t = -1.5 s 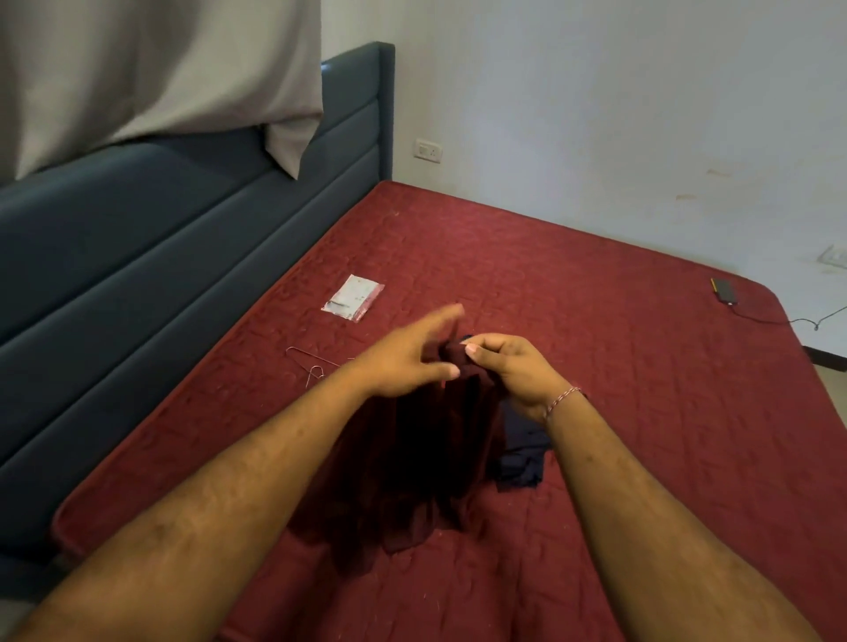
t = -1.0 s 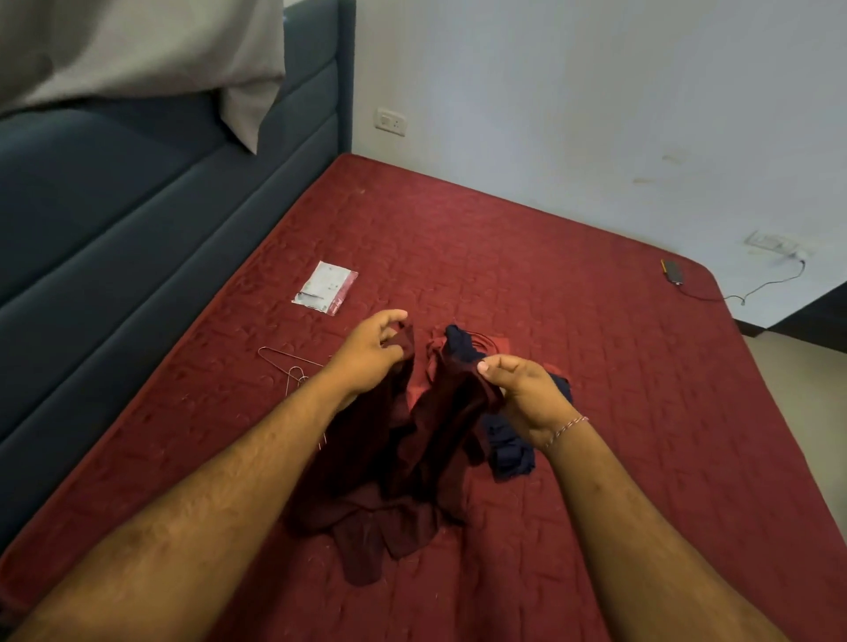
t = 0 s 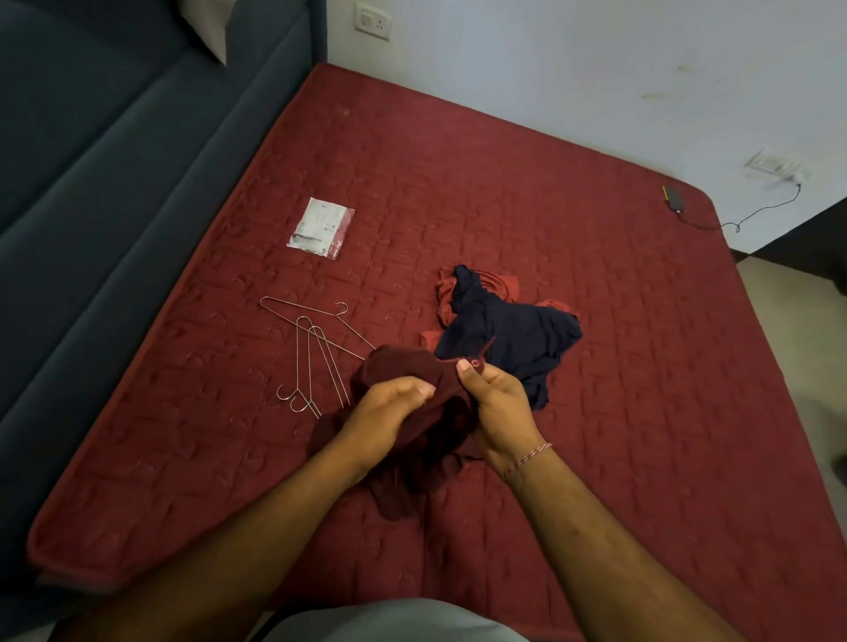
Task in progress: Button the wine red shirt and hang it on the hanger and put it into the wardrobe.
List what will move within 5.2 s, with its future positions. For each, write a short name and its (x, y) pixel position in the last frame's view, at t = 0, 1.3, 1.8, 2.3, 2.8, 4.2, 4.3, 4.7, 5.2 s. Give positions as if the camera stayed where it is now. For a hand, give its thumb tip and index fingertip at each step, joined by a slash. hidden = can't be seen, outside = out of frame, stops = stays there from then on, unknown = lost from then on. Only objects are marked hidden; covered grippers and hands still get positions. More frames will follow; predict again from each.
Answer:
wine red shirt: (421, 424) (491, 450) (500, 421) (504, 436) (503, 437) (489, 426) (489, 423) (495, 420) (492, 427)
left hand: (428, 390)/(439, 398) (458, 436)/(471, 426) (507, 427)/(504, 424) (507, 429)/(510, 421) (511, 429)/(514, 428) (500, 442)/(508, 443) (497, 443)/(498, 439) (510, 443)/(516, 433) (499, 442)/(504, 444)
right hand: (458, 365)/(443, 378) (535, 437)/(514, 426) (552, 410)/(518, 413) (521, 425)/(518, 416) (523, 430)/(527, 422) (517, 442)/(510, 433) (514, 443)/(510, 436) (517, 440)/(519, 438) (520, 440)/(510, 435)

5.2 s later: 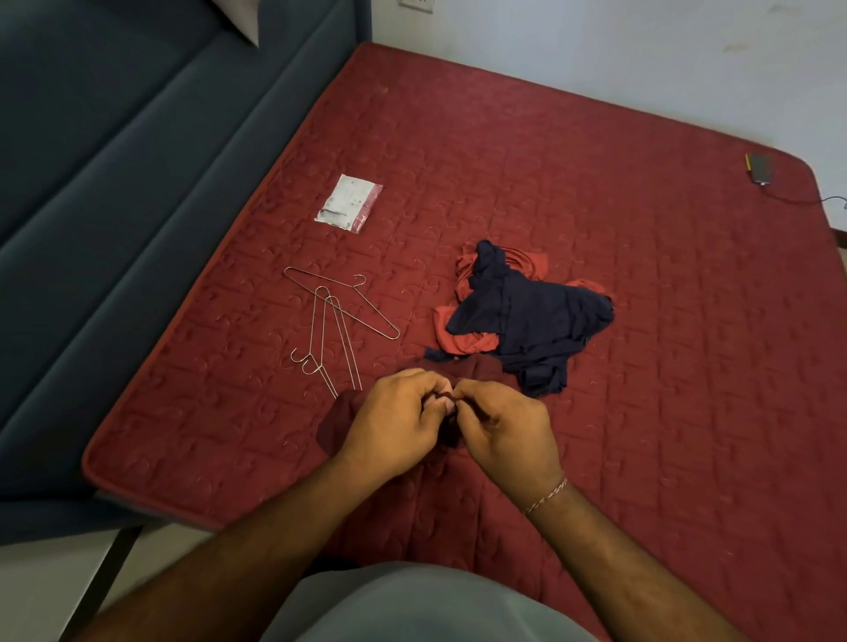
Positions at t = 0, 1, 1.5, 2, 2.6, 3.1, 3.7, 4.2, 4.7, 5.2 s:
wine red shirt: (437, 384) (427, 428) (419, 418) (418, 409) (427, 401) (435, 418) (432, 435) (432, 436) (427, 437) (391, 422)
left hand: (445, 401)/(450, 403) (435, 388)/(436, 390) (389, 422)/(383, 413) (349, 363)/(358, 348) (387, 311)/(392, 300) (431, 341)/(429, 339) (439, 363)/(439, 357) (445, 378)/(436, 364) (426, 363)/(422, 361) (357, 373)/(359, 373)
right hand: (462, 399)/(453, 393) (452, 386)/(444, 380) (458, 397)/(469, 405) (486, 389)/(493, 396) (479, 344)/(472, 348) (460, 338)/(456, 342) (449, 365)/(448, 356) (449, 373)/(442, 362) (446, 362)/(457, 367) (437, 375)/(451, 375)

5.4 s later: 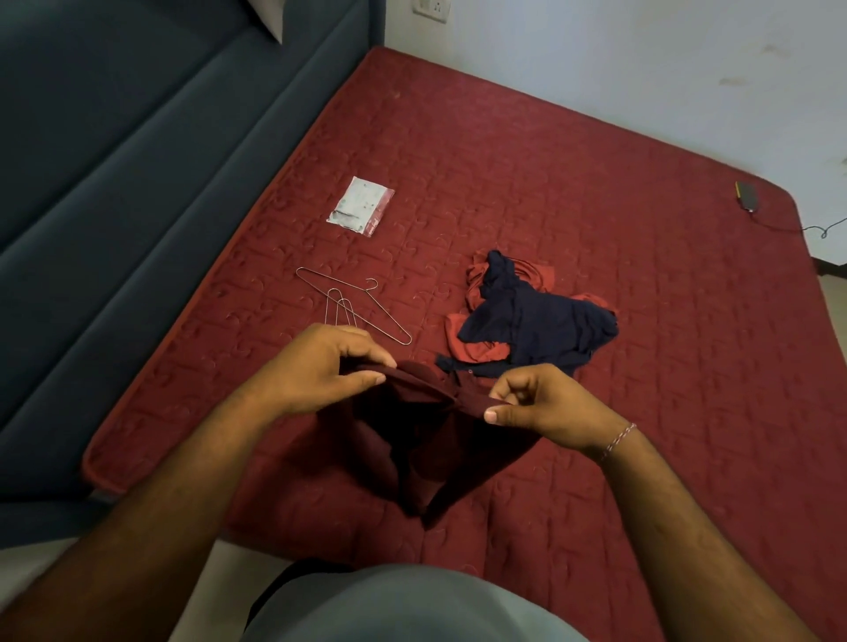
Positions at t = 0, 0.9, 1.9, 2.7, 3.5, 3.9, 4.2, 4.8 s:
wine red shirt: (426, 430) (385, 414) (392, 419) (402, 437) (472, 472) (489, 464) (528, 467) (561, 492)
left hand: (378, 377)/(394, 367) (359, 321)/(367, 317) (415, 352)/(421, 343) (431, 361)/(429, 356) (423, 413)/(435, 412) (394, 357)/(407, 334) (456, 366)/(463, 349) (538, 380)/(538, 375)
right hand: (483, 416)/(497, 417) (462, 371)/(456, 372) (426, 354)/(433, 350) (447, 369)/(455, 369) (524, 423)/(534, 430) (559, 419)/(565, 429) (577, 395)/(567, 398) (578, 376)/(549, 378)

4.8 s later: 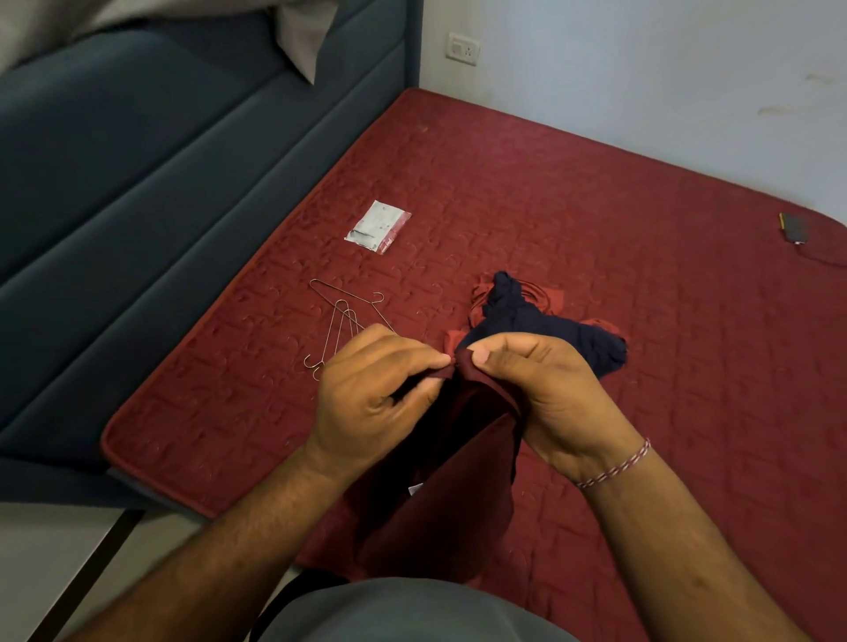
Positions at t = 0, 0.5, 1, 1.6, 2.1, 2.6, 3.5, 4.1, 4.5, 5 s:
wine red shirt: (450, 470) (437, 463) (436, 464) (421, 466) (405, 479) (422, 466) (401, 441) (409, 456) (407, 466) (392, 472)
left hand: (437, 360)/(437, 354) (444, 367)/(447, 362) (436, 387)/(434, 371) (430, 381)/(429, 354) (418, 393)/(432, 366) (385, 381)/(379, 395) (327, 347)/(335, 334) (397, 370)/(405, 353) (408, 379)/(414, 372) (413, 405)/(410, 394)
right hand: (476, 359)/(461, 364) (455, 369)/(455, 366) (447, 384)/(445, 378) (445, 385)/(447, 384) (433, 385)/(437, 389) (444, 403)/(454, 407) (484, 395)/(497, 407) (451, 366)/(443, 373) (433, 374)/(431, 377) (419, 392)/(417, 394)

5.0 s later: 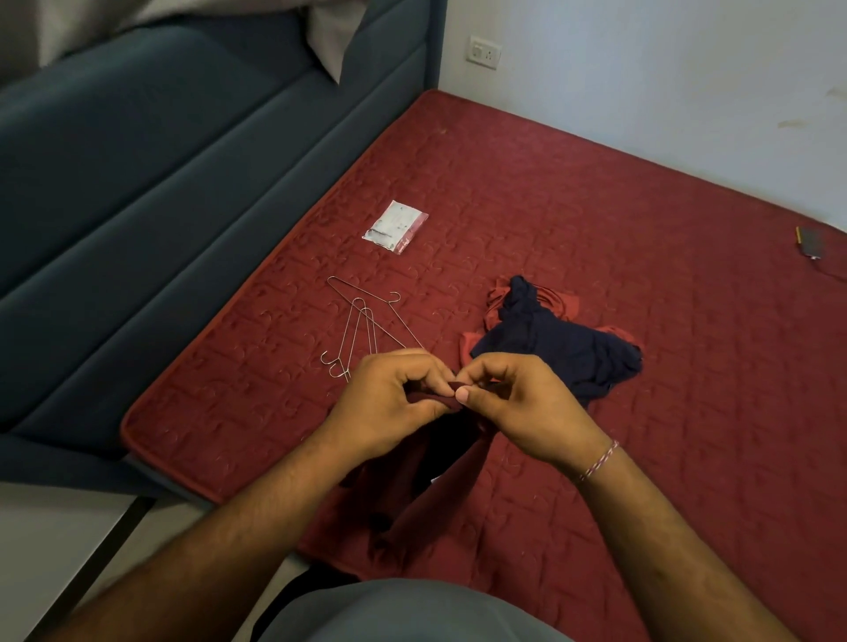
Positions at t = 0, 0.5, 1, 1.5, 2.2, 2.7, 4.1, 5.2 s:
wine red shirt: (430, 470) (392, 446) (340, 418) (347, 396) (333, 360) (341, 380) (347, 398) (383, 400)
left hand: (450, 404)/(449, 394) (412, 389)/(400, 376) (372, 358)/(351, 344) (336, 350)/(324, 350) (309, 276)/(320, 258) (357, 304)/(364, 298) (375, 337)/(374, 329) (401, 374)/(420, 357)
right hand: (457, 392)/(456, 394) (413, 373)/(417, 371) (373, 346)/(380, 350) (398, 337)/(403, 344) (403, 328)/(408, 341) (387, 304)/(383, 311) (382, 329)/(385, 327) (428, 345)/(425, 358)

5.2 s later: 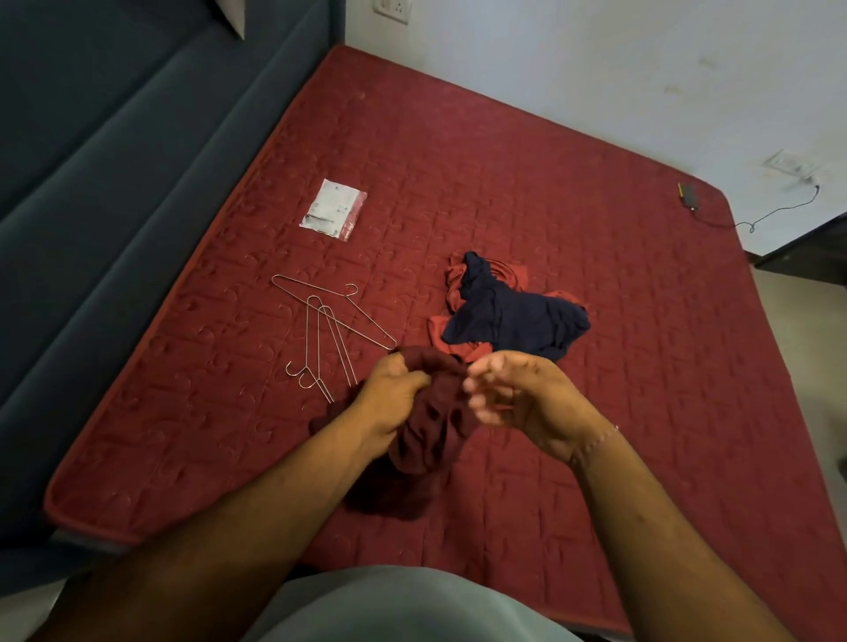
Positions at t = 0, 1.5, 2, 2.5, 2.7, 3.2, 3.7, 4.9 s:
wine red shirt: (423, 424) (483, 400) (493, 390) (501, 382) (554, 398) (536, 405) (532, 415) (500, 406)
right hand: (482, 365)/(470, 375) (609, 317)/(598, 305) (590, 343)/(602, 307) (605, 305)/(608, 296) (575, 327)/(572, 319) (578, 347)/(595, 374) (589, 385)/(573, 370) (573, 377)/(578, 377)

